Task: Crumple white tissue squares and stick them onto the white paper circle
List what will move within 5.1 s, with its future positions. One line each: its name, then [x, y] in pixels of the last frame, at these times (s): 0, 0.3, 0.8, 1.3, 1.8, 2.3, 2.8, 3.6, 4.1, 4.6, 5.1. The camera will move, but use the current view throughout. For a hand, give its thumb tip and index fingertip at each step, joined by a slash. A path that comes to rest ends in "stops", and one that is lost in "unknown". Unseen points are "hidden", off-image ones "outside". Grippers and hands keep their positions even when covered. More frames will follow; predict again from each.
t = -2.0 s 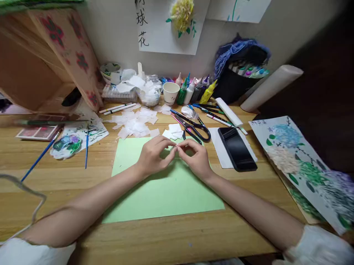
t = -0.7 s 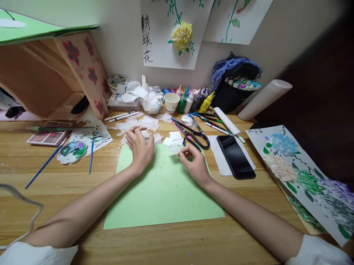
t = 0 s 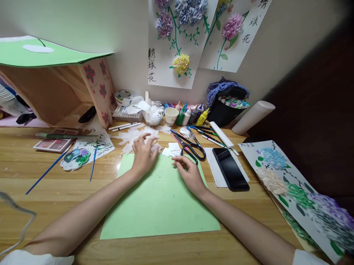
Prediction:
white tissue square: [172, 158] [171, 159] [173, 160] [174, 162] [173, 163] [173, 163] [173, 163] [167, 154] [176, 162] [166, 158] [163, 153]
thin white tissue layer: hidden hidden hidden hidden hidden hidden hidden [173, 163] [177, 163] [178, 160] [151, 139]
left hand: [158, 147]/[157, 140] [169, 155]/[168, 155] [172, 160]/[170, 162] [173, 162]/[171, 162] [172, 162]/[171, 164] [172, 162]/[170, 164] [173, 164]/[172, 165] [165, 150]/[164, 155] [174, 162]/[172, 163] [160, 147]/[160, 151] [158, 150]/[160, 152]
right hand: [178, 163]/[173, 159] [178, 163]/[172, 159] [176, 163]/[172, 162] [176, 163]/[171, 164] [174, 165]/[171, 165] [174, 165]/[172, 165] [175, 164]/[174, 167] [178, 165]/[179, 168] [177, 164]/[177, 172] [182, 160]/[182, 169] [152, 146]/[151, 145]

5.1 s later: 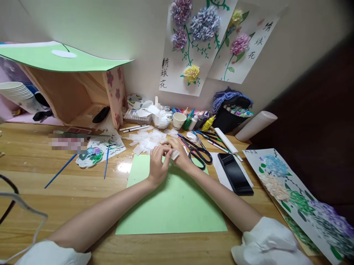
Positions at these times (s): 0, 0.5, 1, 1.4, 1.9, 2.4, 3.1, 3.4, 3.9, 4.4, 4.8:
white tissue square: [175, 155] [181, 159] [183, 161] [183, 161] [182, 162] [181, 162] [181, 162] [182, 162] [183, 162] [183, 161] [181, 160]
left hand: [171, 152]/[171, 154] [179, 156]/[178, 158] [182, 163]/[183, 161] [181, 162]/[181, 162] [181, 161]/[179, 163] [181, 162]/[180, 163] [181, 161]/[180, 162] [181, 161]/[180, 163] [182, 162]/[183, 160] [182, 163]/[183, 161] [176, 155]/[176, 156]
right hand: [164, 148]/[162, 147] [182, 161]/[180, 166] [186, 159]/[184, 168] [185, 162]/[182, 168] stops

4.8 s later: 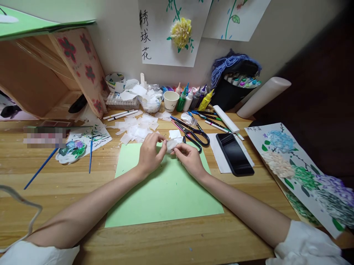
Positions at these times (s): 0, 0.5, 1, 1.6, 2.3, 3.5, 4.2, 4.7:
thin white tissue layer: [168, 144] [144, 132] hidden hidden hidden hidden hidden hidden
left hand: [166, 141]/[166, 142] [146, 131]/[146, 130] [158, 135]/[157, 137] [169, 144]/[165, 147] [166, 141]/[166, 146] [168, 144]/[167, 140] [171, 147]/[170, 149] [170, 146]/[168, 147]
right hand: [174, 149]/[173, 152] [173, 149]/[173, 152] [175, 148]/[172, 148] [176, 150]/[173, 151] [177, 146]/[177, 148] [170, 143]/[169, 149] [173, 143]/[172, 152] [170, 151]/[167, 152]

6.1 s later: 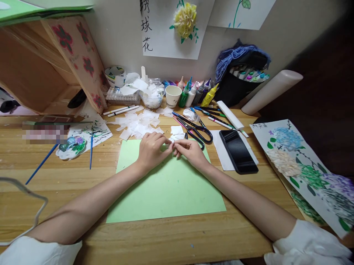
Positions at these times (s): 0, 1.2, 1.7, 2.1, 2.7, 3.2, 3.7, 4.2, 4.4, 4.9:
white tissue square: [173, 144] [174, 144] [173, 145] [172, 143] [173, 144] [173, 145] [165, 135] [172, 140] [173, 140] [174, 142]
left hand: [171, 144]/[169, 144] [173, 145]/[172, 144] [171, 143]/[169, 144] [166, 139]/[165, 141] [171, 143]/[168, 146] [171, 142]/[169, 145] [162, 134]/[161, 138] [169, 139]/[167, 141] [170, 139]/[167, 142] [173, 142]/[171, 144]

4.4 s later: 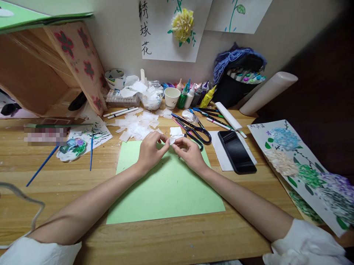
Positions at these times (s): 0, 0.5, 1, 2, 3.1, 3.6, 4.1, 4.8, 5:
left hand: [169, 141]/[167, 143] [172, 143]/[170, 145] [172, 143]/[170, 144] [169, 142]/[169, 139] [175, 147]/[173, 148] [173, 145]/[172, 147] [173, 144]/[172, 147] [172, 145]/[172, 145] [171, 143]/[170, 143]
right hand: [172, 146]/[173, 146] [174, 144]/[175, 146] [174, 143]/[174, 148] [173, 144]/[174, 151] [177, 140]/[174, 153] [172, 147]/[173, 157] [173, 146]/[175, 157] [174, 144]/[174, 152] [173, 145]/[174, 153]

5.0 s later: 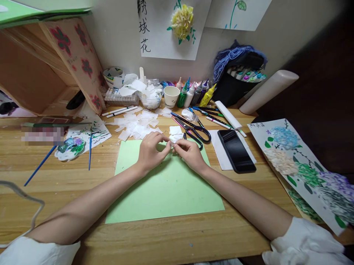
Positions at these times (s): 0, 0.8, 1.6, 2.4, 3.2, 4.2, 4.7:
white tissue square: [172, 144] [167, 137] [163, 136] [169, 135] [172, 135] stops
thin white tissue layer: hidden [174, 143] [146, 91] hidden hidden hidden hidden
left hand: [170, 142]/[170, 143] [162, 137]/[161, 140] [158, 135]/[157, 139] [164, 134]/[163, 139] [166, 136]/[165, 141] [165, 135]/[165, 141] [167, 138]/[167, 142]
right hand: [173, 144]/[173, 152] [177, 143]/[177, 151] [152, 92]/[150, 97] [168, 135]/[170, 137] [172, 135]/[173, 138] stops

